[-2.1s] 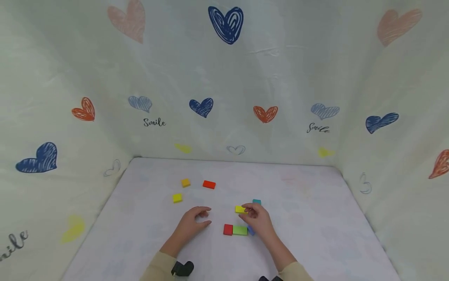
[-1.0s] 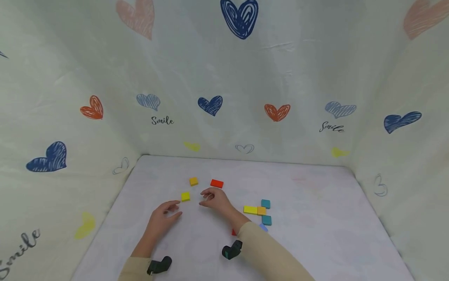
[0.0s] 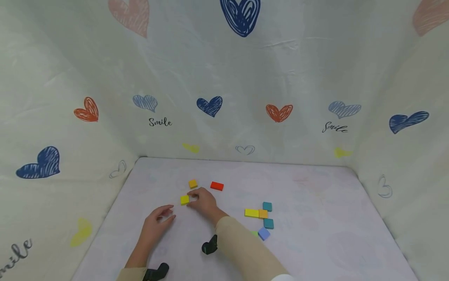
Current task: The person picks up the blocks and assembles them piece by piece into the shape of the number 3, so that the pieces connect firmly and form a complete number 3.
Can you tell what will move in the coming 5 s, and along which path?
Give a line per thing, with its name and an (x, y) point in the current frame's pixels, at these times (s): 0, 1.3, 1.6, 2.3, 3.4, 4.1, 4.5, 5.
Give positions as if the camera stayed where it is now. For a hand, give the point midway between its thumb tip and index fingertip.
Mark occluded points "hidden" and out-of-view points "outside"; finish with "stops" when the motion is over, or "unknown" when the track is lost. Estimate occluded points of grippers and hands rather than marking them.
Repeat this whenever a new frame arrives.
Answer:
yellow square block: (184, 200) (215, 193) (226, 191) (249, 191) (263, 195) stops
left hand: (170, 213) (197, 210) (209, 209) (233, 212) (243, 213) stops
right hand: (184, 203) (216, 195) (225, 193) (249, 192) (264, 196) stops

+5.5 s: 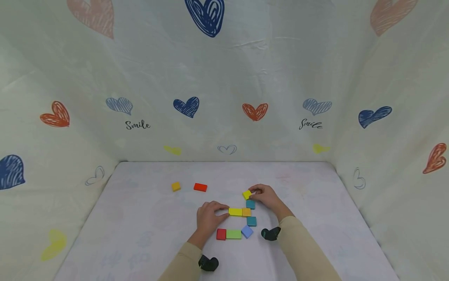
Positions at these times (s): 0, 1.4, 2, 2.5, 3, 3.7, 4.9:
red rectangular block: (200, 187) (200, 187) (200, 187) (200, 187) (200, 187) (201, 187) (216, 186)
left hand: (226, 213) (226, 213) (223, 211) (208, 195) (197, 188) (193, 188) (209, 187)

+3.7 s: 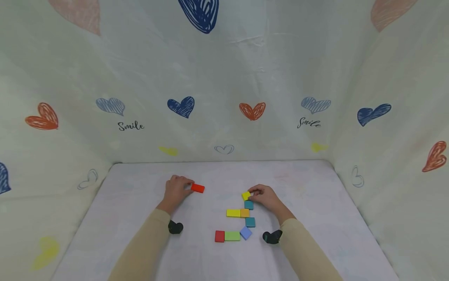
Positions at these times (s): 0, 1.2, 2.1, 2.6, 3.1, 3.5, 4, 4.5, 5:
red rectangular block: (198, 188) (213, 187) (232, 188) (235, 190) stops
left hand: (190, 189) (206, 188) (225, 189) (228, 191) (228, 192) (229, 192) (229, 192) (224, 191) (208, 189)

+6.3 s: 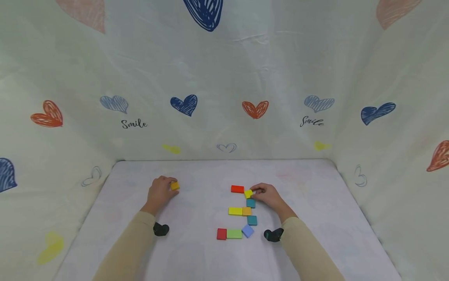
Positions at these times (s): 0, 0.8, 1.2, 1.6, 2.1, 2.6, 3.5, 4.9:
orange square block: (175, 185) (176, 188) (177, 190) (180, 190) (193, 188) (208, 187) (225, 187) (227, 188)
left hand: (172, 189) (173, 191) (173, 194) (175, 193) (189, 191) (206, 190) (222, 190) (221, 189)

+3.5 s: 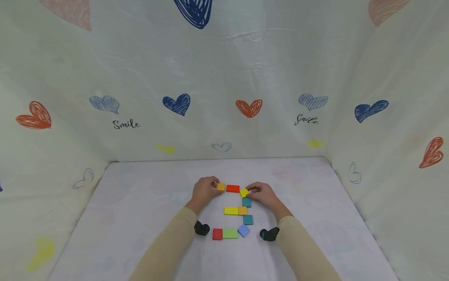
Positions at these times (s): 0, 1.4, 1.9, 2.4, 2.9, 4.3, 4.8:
left hand: (218, 190) (217, 189) (217, 188) (217, 189) (214, 190) (212, 232) (212, 237)
right hand: (245, 193) (245, 193) (245, 193) (245, 192) (247, 195) (231, 236) (228, 237)

